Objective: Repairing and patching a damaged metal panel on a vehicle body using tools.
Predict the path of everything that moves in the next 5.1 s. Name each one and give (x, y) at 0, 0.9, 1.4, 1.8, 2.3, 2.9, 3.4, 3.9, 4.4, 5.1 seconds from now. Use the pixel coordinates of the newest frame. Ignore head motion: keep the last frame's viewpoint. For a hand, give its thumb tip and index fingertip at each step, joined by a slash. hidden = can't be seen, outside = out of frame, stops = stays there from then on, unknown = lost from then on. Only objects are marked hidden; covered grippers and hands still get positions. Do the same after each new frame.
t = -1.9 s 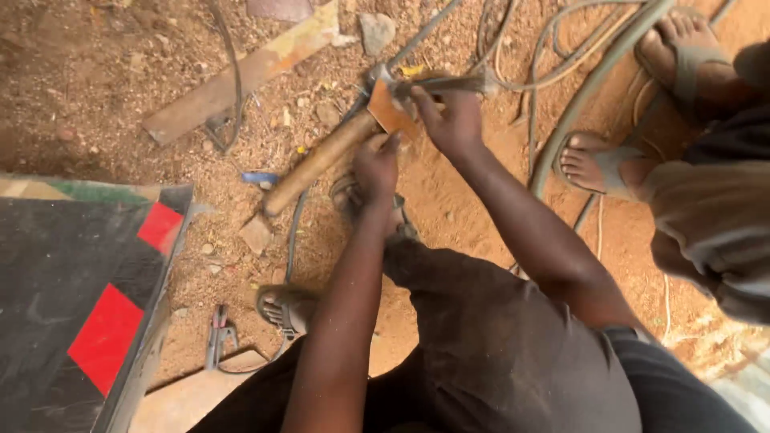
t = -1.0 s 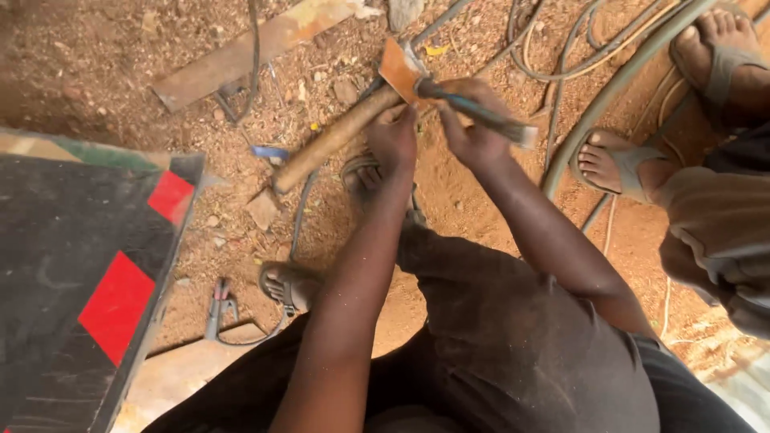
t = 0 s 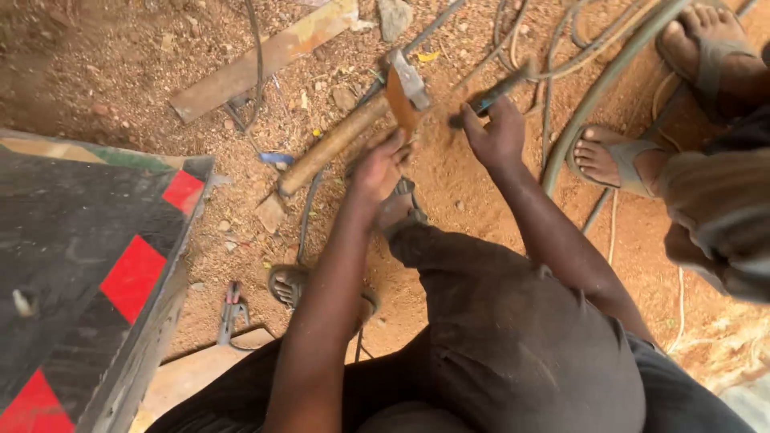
small rusty rectangular sheet-metal patch: (401, 101) (413, 105) (403, 118) (406, 101) (403, 93) (408, 89) (399, 96) (403, 97) (377, 91) (407, 91)
blue steel chisel: (493, 94) (504, 90) (471, 132) (479, 100) (469, 110) (472, 111) (448, 122) (484, 129) (482, 139) (459, 135)
left hand: (399, 135)/(407, 130) (403, 143)/(407, 134) (389, 136)/(391, 136) (377, 108)/(372, 110) (383, 88)/(372, 83) (384, 86)/(364, 74) (391, 90)/(379, 88) (374, 91)/(374, 88) (371, 105)/(370, 92) (385, 72)/(383, 70)
right hand: (463, 107)/(469, 110) (488, 120)/(481, 127) (441, 115)/(443, 104) (450, 96)/(455, 82) (442, 109)/(440, 102) (438, 109)/(439, 99) (425, 122)/(425, 111) (455, 119)/(458, 107) (465, 139)/(468, 129) (441, 133)/(447, 123)

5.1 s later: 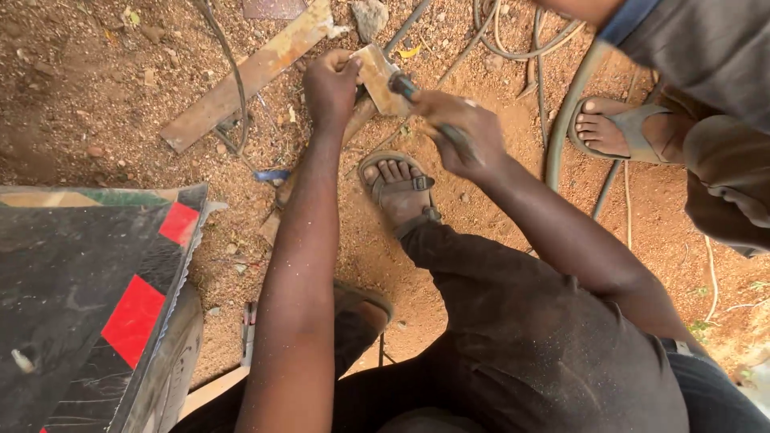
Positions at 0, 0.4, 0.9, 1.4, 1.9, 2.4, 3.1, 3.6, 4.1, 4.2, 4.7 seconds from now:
small rusty rectangular sheet-metal patch: (380, 81) (375, 80) (370, 67) (366, 81) (389, 94) (396, 125) (400, 136) (383, 107) (386, 83) (387, 84) (384, 71)
blue steel chisel: (436, 118) (426, 110) (433, 95) (421, 102) (452, 138) (458, 169) (458, 169) (437, 137) (469, 147) (475, 150) (479, 127)
left hand: (355, 62)/(353, 61) (355, 63)/(350, 64) (342, 61)/(335, 62) (344, 68)/(340, 67) (366, 106)/(358, 85) (376, 137)/(375, 128) (369, 134)/(374, 129) (361, 109)/(356, 92) (364, 74)/(361, 64) (365, 73)/(361, 63) (357, 78)/(356, 74)
right hand: (418, 119)/(423, 107) (411, 117)/(411, 104) (417, 110)/(419, 96) (417, 111)/(416, 102) (460, 153)/(465, 134) (417, 128)/(419, 109) (423, 130)/(418, 122) (432, 153)/(447, 137) (470, 157)/(469, 133) (479, 150)/(471, 135) (468, 139)/(468, 128)

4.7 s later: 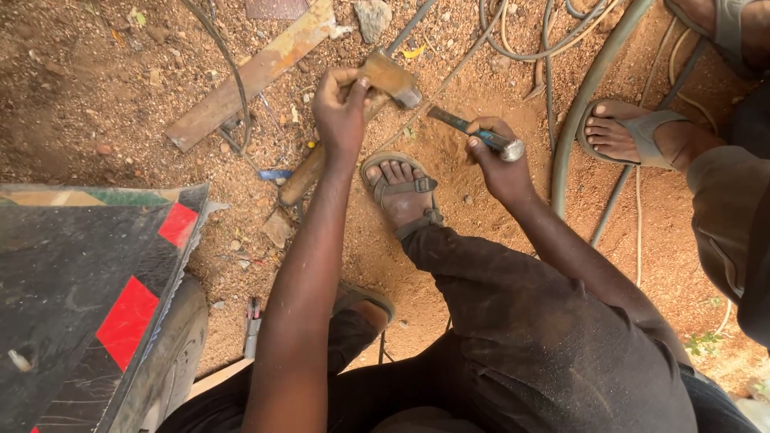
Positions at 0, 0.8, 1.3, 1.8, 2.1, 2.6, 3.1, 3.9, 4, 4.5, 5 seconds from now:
small rusty rectangular sheet-metal patch: (387, 76) (366, 90) (380, 104) (385, 87) (385, 81) (386, 87) (380, 75) (377, 80) (373, 77) (375, 86) (339, 121)
blue steel chisel: (475, 131) (487, 134) (480, 145) (474, 125) (464, 125) (436, 111) (411, 89) (406, 100) (395, 93) (398, 101) (462, 94)
left hand: (361, 82)/(360, 78) (362, 89)/(324, 63) (358, 87)/(336, 58) (358, 67)/(354, 54) (362, 60)/(361, 47) (362, 62)/(353, 51) (360, 59)/(357, 50) (359, 62)/(357, 53) (358, 62)/(356, 54) (358, 69)/(355, 60) (347, 124)/(350, 120)
right hand: (467, 143)/(468, 132) (476, 123)/(473, 124) (479, 153)/(468, 139) (459, 131)/(464, 121) (429, 124)/(446, 109) (413, 111)/(422, 90) (398, 99)/(398, 84) (389, 91)/(389, 78) (388, 90)/(385, 76) (393, 98)/(390, 89) (463, 134)/(471, 121)

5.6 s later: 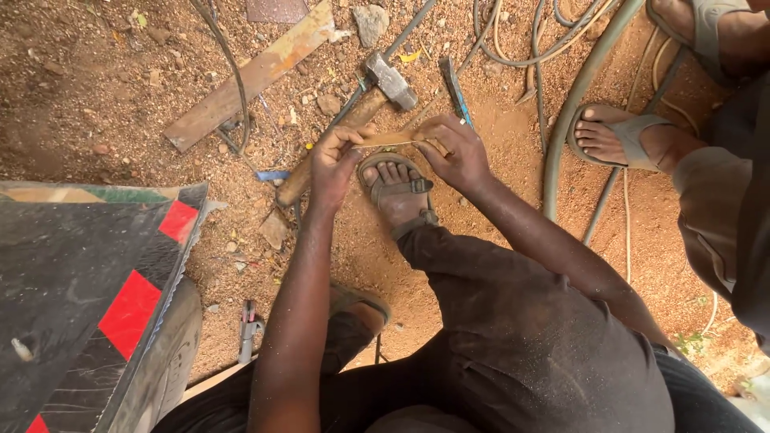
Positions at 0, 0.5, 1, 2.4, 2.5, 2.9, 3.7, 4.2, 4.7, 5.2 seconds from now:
small rusty rectangular sheet-metal patch: (386, 141) (431, 180) outside outside outside outside outside outside (139, 331) outside
left hand: (364, 144)/(362, 139) (422, 189)/(426, 154) outside (294, 400)/(316, 369) (329, 380)/(349, 355) (338, 401)/(352, 379) (349, 404)/(355, 379) (339, 365)/(331, 332) (167, 431)/(79, 327) outside/(11, 349)
right hand: (417, 144)/(421, 136) (459, 179)/(466, 155) outside outside outside outside outside outside (155, 270)/(99, 255) outside/(7, 318)

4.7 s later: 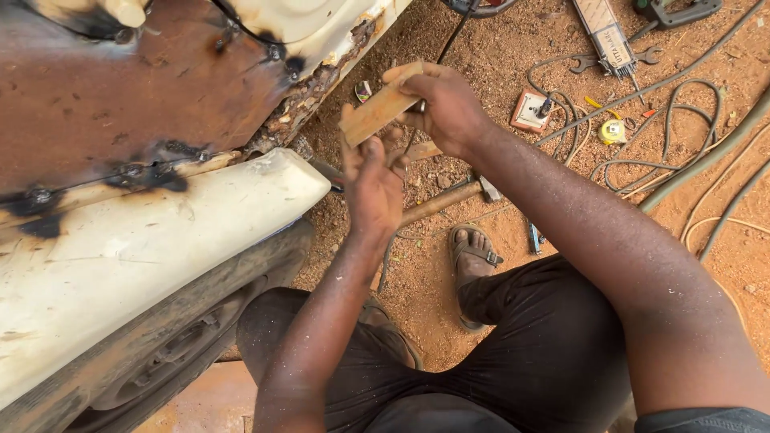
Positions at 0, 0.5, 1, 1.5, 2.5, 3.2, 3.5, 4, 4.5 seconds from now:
small rusty rectangular sheet-metal patch: (381, 108) (350, 91) (349, 89) (381, 68) (343, 104) (374, 113) (348, 88) (350, 70) (367, 58)
left hand: (374, 140)/(355, 112) (324, 115)/(333, 110) (334, 114)/(338, 114) (371, 122)/(366, 109) (356, 117)/(365, 106) (379, 126)/(396, 131) (364, 118)/(360, 104) (338, 108)/(348, 102) (361, 86)/(381, 75)
right hand: (406, 81)/(387, 81) (374, 67)/(370, 77) (378, 70)/(370, 78) (389, 47)/(391, 43) (386, 76)/(382, 76) (387, 87)/(386, 82) (376, 59)/(375, 53) (370, 39)/(384, 11) (389, 21)/outside

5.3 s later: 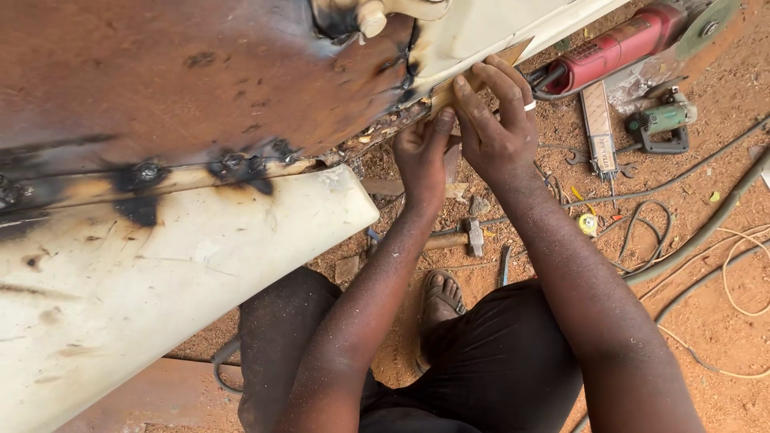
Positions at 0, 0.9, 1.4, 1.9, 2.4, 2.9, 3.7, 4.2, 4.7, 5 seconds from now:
small rusty rectangular sheet-metal patch: (476, 76) (480, 78) (478, 79) (475, 80) (474, 83) (472, 85) (475, 85) (446, 91) (423, 108) (403, 112)
left hand: (444, 113)/(449, 109) (442, 112)/(442, 106) (440, 110)/(444, 108) (446, 111)/(450, 115) (450, 106)/(456, 100) (448, 107)/(455, 101) (455, 108)/(461, 99) (425, 121)/(423, 104) (406, 131)/(405, 125) (392, 132)/(392, 129)
right hand: (453, 99)/(455, 81) (457, 103)/(464, 86) (453, 101)/(465, 82) (451, 113)/(460, 95) (454, 126)/(466, 92) (453, 130)/(463, 97) (451, 132)/(464, 97) (438, 127)/(435, 111) (449, 119)/(452, 84) (438, 107)/(448, 92)

